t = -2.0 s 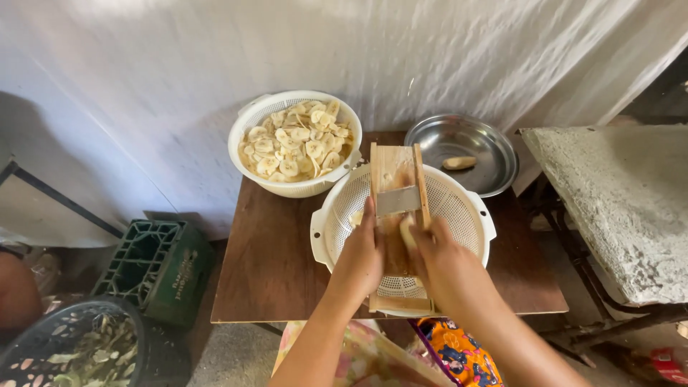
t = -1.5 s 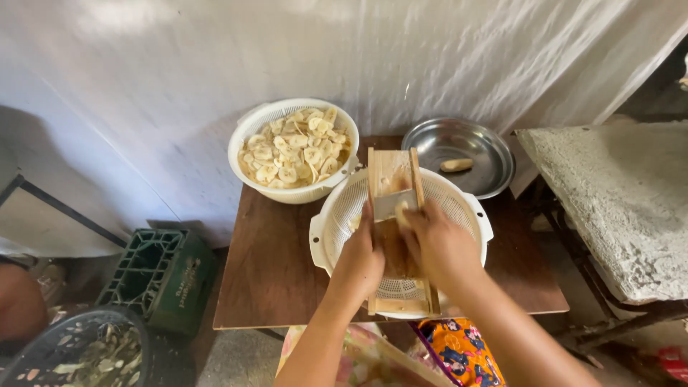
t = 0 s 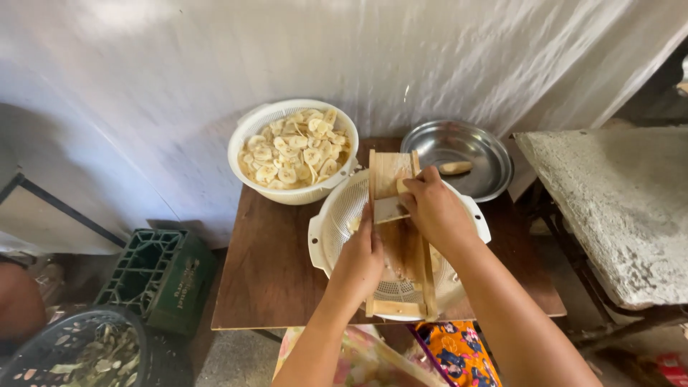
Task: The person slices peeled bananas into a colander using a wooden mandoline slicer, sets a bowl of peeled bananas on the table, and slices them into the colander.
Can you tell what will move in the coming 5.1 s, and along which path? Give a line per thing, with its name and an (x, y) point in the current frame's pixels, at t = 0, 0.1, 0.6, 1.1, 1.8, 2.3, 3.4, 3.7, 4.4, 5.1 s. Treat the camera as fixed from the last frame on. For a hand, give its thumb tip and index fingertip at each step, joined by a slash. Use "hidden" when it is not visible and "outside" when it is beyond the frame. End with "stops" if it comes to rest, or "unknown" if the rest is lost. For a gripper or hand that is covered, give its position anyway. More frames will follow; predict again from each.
peeled banana: (404, 187) (403, 186) (402, 175) (405, 182) (407, 192) (412, 188) (409, 187) (413, 236) (409, 239) (409, 227)
right hand: (407, 198)/(407, 187) (403, 196)/(404, 185) (401, 180)/(404, 175) (405, 190)/(407, 182) (408, 199)/(408, 191) (410, 194)/(411, 190) (410, 199)/(409, 179) (415, 254)/(415, 226) (412, 255)/(410, 230) (409, 239)/(411, 216)

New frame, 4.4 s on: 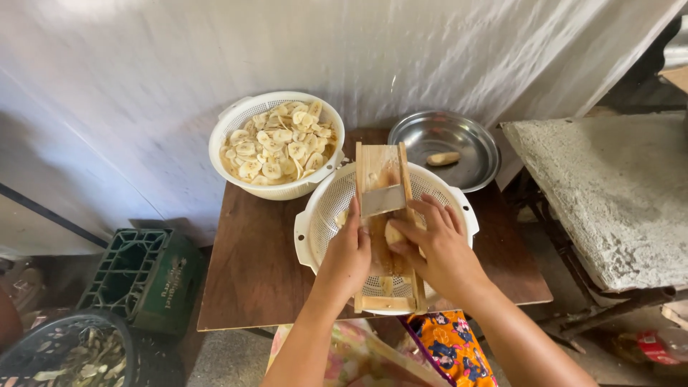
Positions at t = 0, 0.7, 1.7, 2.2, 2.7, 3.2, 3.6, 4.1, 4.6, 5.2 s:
peeled banana: (393, 232) (393, 221) (395, 216) (392, 197) (391, 217) (389, 188) (392, 217) (387, 187) (389, 223) (385, 190)
right hand: (397, 248)/(394, 224) (394, 233)/(395, 210) (394, 226)/(393, 204) (391, 207)/(391, 185) (392, 227)/(390, 206) (389, 197)/(392, 178) (393, 226)/(391, 204) (386, 198)/(387, 176) (391, 234)/(387, 212) (383, 195)/(385, 176)

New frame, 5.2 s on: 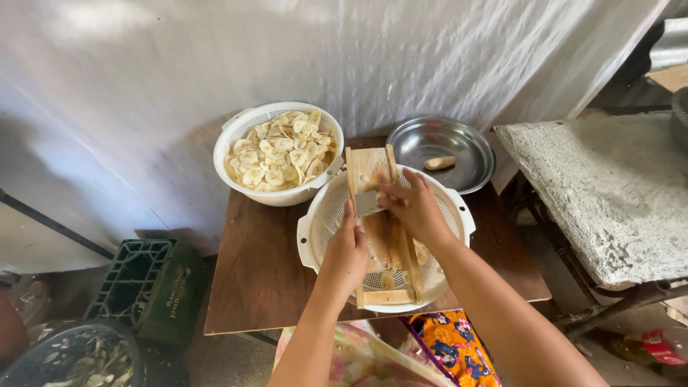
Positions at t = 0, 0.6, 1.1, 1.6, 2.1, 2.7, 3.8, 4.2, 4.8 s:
peeled banana: (382, 196) (385, 205) (387, 218) (385, 204) (386, 220) hidden hidden hidden hidden
peeled banana: (440, 163) (440, 163) (440, 163) (440, 163) (440, 163) (440, 163) (430, 163) (428, 163) (404, 236)
right hand: (380, 201)/(382, 183) (385, 213)/(383, 196) (392, 227)/(390, 209) (385, 209)/(391, 201) (392, 223)/(390, 213) (381, 197)/(386, 191) (418, 154)/(420, 155) (438, 171)/(423, 152) (412, 255)/(399, 224)

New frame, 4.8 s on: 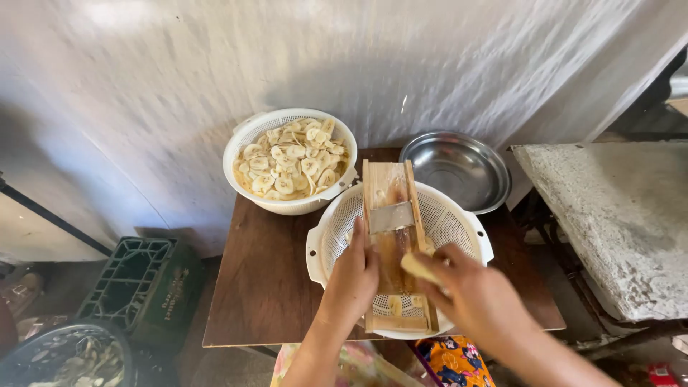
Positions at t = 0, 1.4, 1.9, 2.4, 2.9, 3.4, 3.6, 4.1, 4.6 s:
peeled banana: (421, 269) (398, 197) (399, 227) (398, 254) (407, 276) (408, 273) (406, 223) (404, 250) (401, 271)
right hand: (425, 284)/(412, 248) (394, 203)/(403, 194) (398, 238)/(403, 225) (399, 272)/(402, 254) (406, 286)/(406, 261) (407, 287)/(409, 261) (399, 231)/(408, 220) (402, 266)/(407, 252) (404, 291)/(402, 267)

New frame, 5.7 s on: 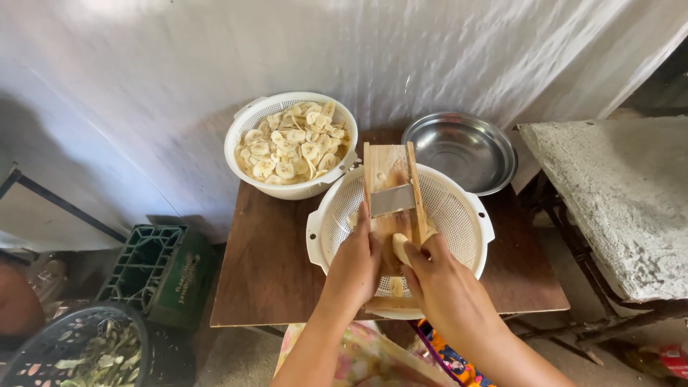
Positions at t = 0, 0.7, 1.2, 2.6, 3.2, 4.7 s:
peeled banana: (402, 248) (405, 199) (404, 218) (397, 187) (406, 195) (411, 234)
left hand: (375, 236)/(358, 201) (375, 242)/(364, 205) (376, 246)/(362, 207) (372, 236)/(357, 201) (379, 241)/(367, 201) (377, 247)/(361, 214)
right hand: (407, 268)/(403, 243) (404, 215)/(407, 211) (410, 243)/(409, 229) (397, 202)/(402, 194) (407, 208)/(413, 208) (411, 258)/(405, 221)

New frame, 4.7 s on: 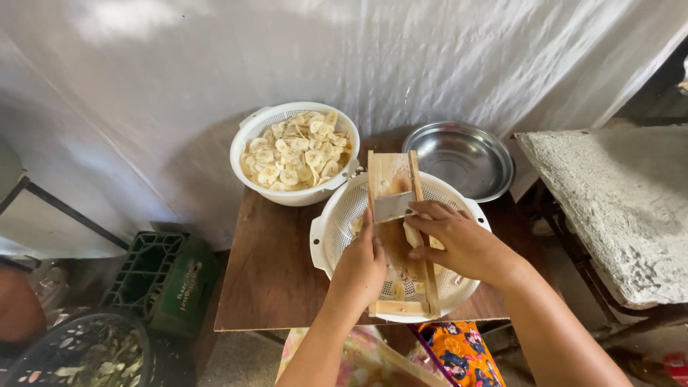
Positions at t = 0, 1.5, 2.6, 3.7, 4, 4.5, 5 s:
peeled banana: (413, 231) (407, 209) (409, 205) (409, 190) (408, 229) (403, 198) (399, 204)
left hand: (378, 244)/(363, 211) (378, 238)/(363, 204) (376, 235)/(362, 203) (380, 234)/(367, 203) (377, 237)/(364, 205) (377, 231)/(364, 201) (377, 231)/(364, 199)
right hand: (413, 255)/(407, 218) (407, 225)/(401, 198) (406, 219)/(403, 193) (408, 203)/(407, 181) (412, 242)/(403, 218) (404, 208)/(401, 189) (402, 215)/(397, 196)

